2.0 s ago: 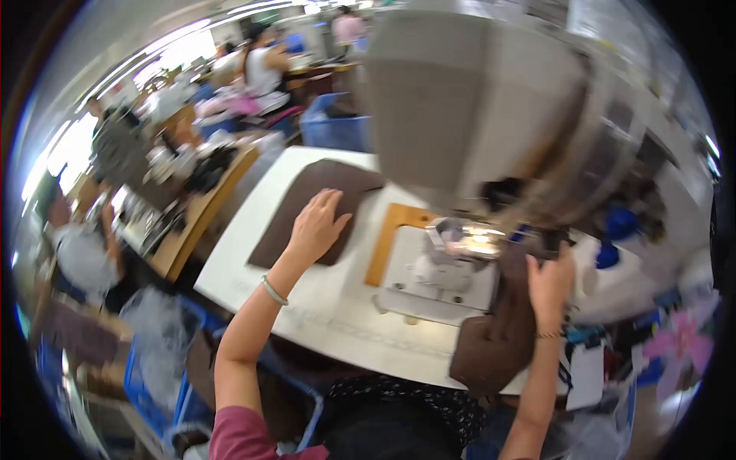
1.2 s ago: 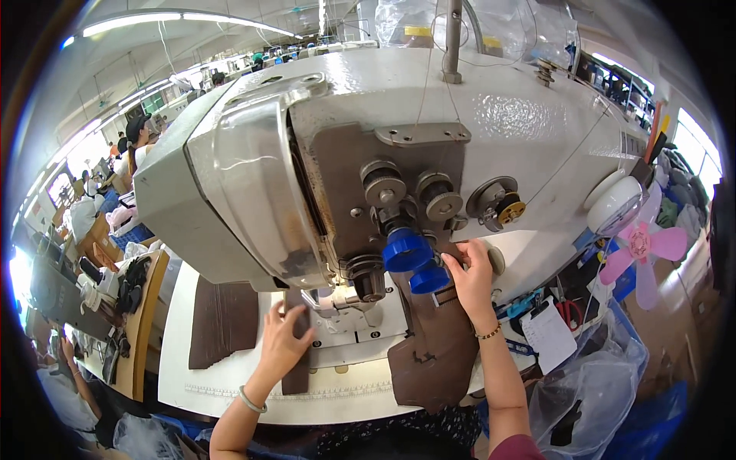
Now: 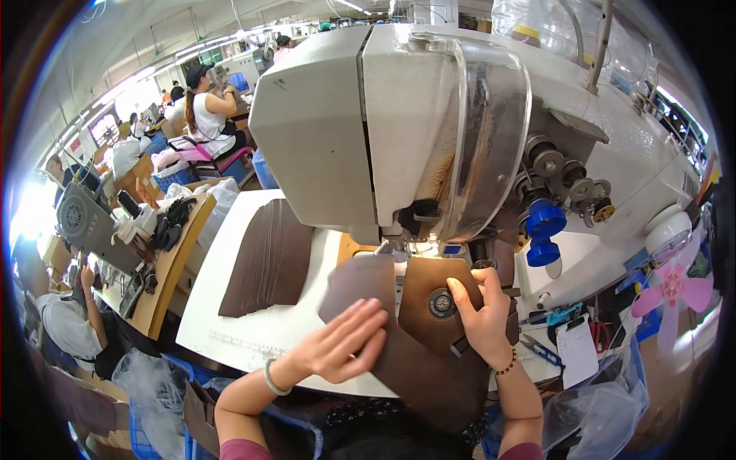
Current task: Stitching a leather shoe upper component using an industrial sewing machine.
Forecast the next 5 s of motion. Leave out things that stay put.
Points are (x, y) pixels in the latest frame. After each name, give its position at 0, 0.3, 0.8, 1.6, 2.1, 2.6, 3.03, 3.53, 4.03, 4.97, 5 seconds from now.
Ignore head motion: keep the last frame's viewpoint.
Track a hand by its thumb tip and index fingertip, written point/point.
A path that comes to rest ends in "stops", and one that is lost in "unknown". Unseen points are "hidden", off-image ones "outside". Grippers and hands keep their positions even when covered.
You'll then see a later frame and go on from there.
long curved brown leather strip: (400, 359) (404, 347) (400, 351) (400, 342) (401, 342) (401, 341) (400, 342) (401, 339) (398, 342) (401, 351) (401, 351)
left hand: (368, 335)/(372, 332) (379, 328)/(413, 315) (376, 325)/(412, 304) (362, 331)/(415, 293) (366, 331)/(416, 293) (362, 330)/(414, 293) (360, 329)/(413, 294) (360, 327)/(413, 289) (379, 334)/(410, 300) (390, 317)/(403, 306) (390, 316)/(403, 306)
right hand: (451, 285)/(464, 280) (449, 283)/(460, 277) (451, 285)/(455, 278) (461, 284)/(458, 277) (465, 285)/(455, 277) (461, 285)/(458, 280) (457, 286)/(461, 271) (459, 282)/(461, 279) (435, 304)/(440, 270) (437, 297)/(437, 262) (438, 295)/(437, 263)

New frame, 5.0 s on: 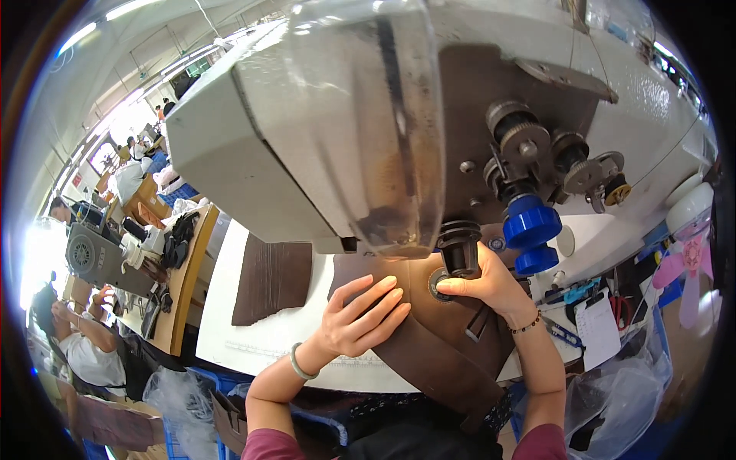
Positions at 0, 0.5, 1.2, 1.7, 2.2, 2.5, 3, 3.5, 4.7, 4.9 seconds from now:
long curved brown leather strip: (405, 351) (406, 347) (408, 331) (408, 318) (442, 284) (421, 324) (425, 324) (420, 313) (414, 335) (406, 338)
brown leather shoe upper with round emblem: (460, 313) (468, 309) (472, 293) (471, 281) (490, 254) (467, 281) (472, 284) (474, 285) (464, 299) (461, 302)
left hand: (391, 315)/(403, 304) (395, 317)/(402, 307) (390, 304)/(400, 290) (390, 291)/(403, 270) (392, 287)/(397, 257) (401, 308)/(408, 290) (407, 298)/(414, 293) (402, 292)/(414, 273) (393, 319)/(412, 282) (398, 318)/(410, 285)
right hand: (439, 290)/(437, 254) (456, 276)/(460, 254) (472, 259)/(476, 232) (486, 242)/(476, 235) (477, 256)/(472, 250) (468, 252)/(466, 246) (479, 268)/(481, 240) (501, 242)/(483, 228) (478, 267)/(471, 246) (473, 269)/(470, 258)

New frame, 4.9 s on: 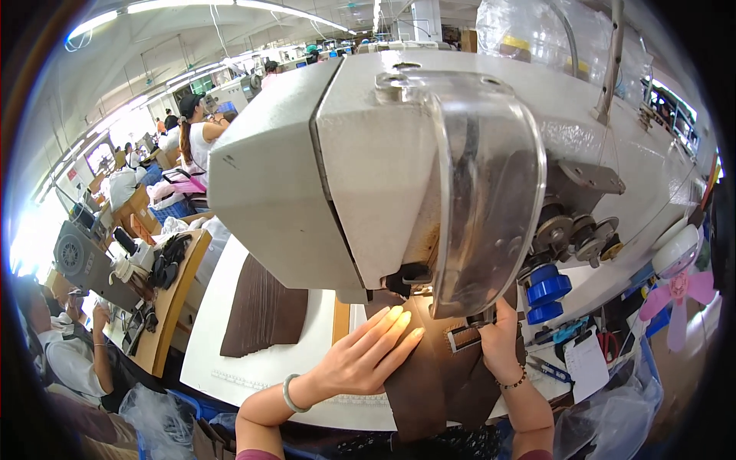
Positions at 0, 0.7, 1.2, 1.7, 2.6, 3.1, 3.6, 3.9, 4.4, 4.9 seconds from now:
long curved brown leather strip: (408, 377) (376, 372) (385, 381) (388, 382) (381, 374) (388, 374) (386, 364) (385, 363) (387, 352) (386, 359)
brown leather shoe upper with round emblem: (458, 344) (443, 352) (444, 350) (448, 342) (443, 336) (450, 333) (449, 319) (447, 322) stops
left hand: (400, 359)/(414, 327) (385, 350)/(397, 321) (385, 363)/(404, 337) (388, 357)/(406, 341) (383, 360)/(403, 336) (382, 367)/(403, 342) (382, 355)/(403, 329) (382, 355)/(402, 332) (381, 344)/(401, 320) (381, 356)/(401, 331)
right hand: (470, 313)/(468, 302) (447, 330)/(447, 320) (450, 323)/(447, 317) (454, 320)/(449, 311) (456, 316)/(456, 304) (462, 315)/(461, 308) (462, 306)/(467, 289) (468, 307)/(474, 291) (468, 302)/(469, 291) (453, 318)/(474, 280)

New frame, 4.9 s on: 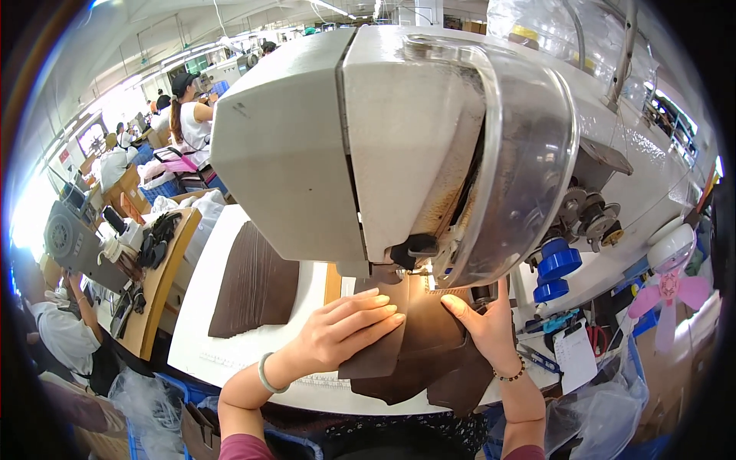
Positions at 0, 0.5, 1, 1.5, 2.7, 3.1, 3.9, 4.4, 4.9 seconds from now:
long curved brown leather strip: (379, 343) (384, 317) (388, 292) (387, 318) (385, 290) (388, 297) (392, 290) stops
right hand: (447, 303)/(469, 266) (447, 310)/(453, 296) (450, 297)/(465, 265) (456, 294)/(470, 264) (438, 331)/(427, 322) (432, 325)/(424, 323) (440, 320)/(435, 300) (481, 299)/(467, 287) (470, 269)/(471, 289)

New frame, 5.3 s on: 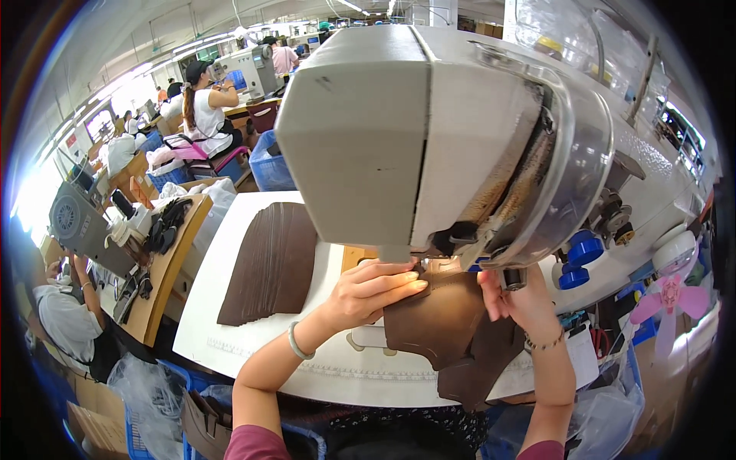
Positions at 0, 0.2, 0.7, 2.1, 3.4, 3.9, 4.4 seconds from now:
long curved brown leather strip: (411, 279) (404, 275) (404, 278) (399, 278) (401, 273) (398, 269) (338, 273)
brown leather shoe upper with round emblem: (453, 296) (445, 296) (433, 303) (428, 303) (427, 294) (436, 294) (441, 295)
left hand: (402, 298)/(422, 285) (396, 308)/(418, 286) (390, 307)/(415, 292) (373, 303)/(408, 286) (378, 290)/(398, 270) (380, 296)/(405, 281) (399, 306)/(422, 286)
right hand: (495, 265)/(486, 279) (483, 314)/(469, 292) (450, 320)/(441, 298) (453, 309)/(447, 295) (450, 303)/(442, 279) (448, 302)/(452, 278) (499, 265)/(494, 270)

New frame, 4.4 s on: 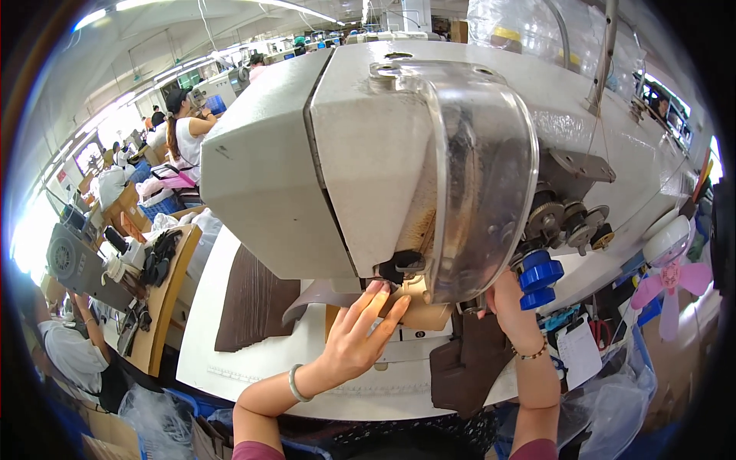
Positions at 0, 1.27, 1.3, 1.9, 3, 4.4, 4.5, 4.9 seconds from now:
long curved brown leather strip: (320, 296) (324, 296) (324, 296) (319, 300) (327, 292) (305, 310) (304, 312) (296, 313)
brown leather shoe upper with round emblem: (424, 308) (427, 308) (427, 308) (421, 305) (418, 299) (416, 300) (416, 299) (411, 298)
left hand: (384, 322)/(403, 301) (388, 321)/(404, 301) (388, 321)/(404, 301) (383, 325)/(402, 301) (378, 312)/(397, 308) (383, 309)/(391, 302) (383, 309)/(390, 303) (382, 304)/(388, 294)
right hand: (481, 272)/(478, 278) (453, 317)/(441, 308) (453, 317)/(441, 307) (447, 320)/(435, 312) (439, 320)/(431, 314) (436, 316)/(435, 302) (437, 316)/(437, 303) (452, 307)/(452, 301)

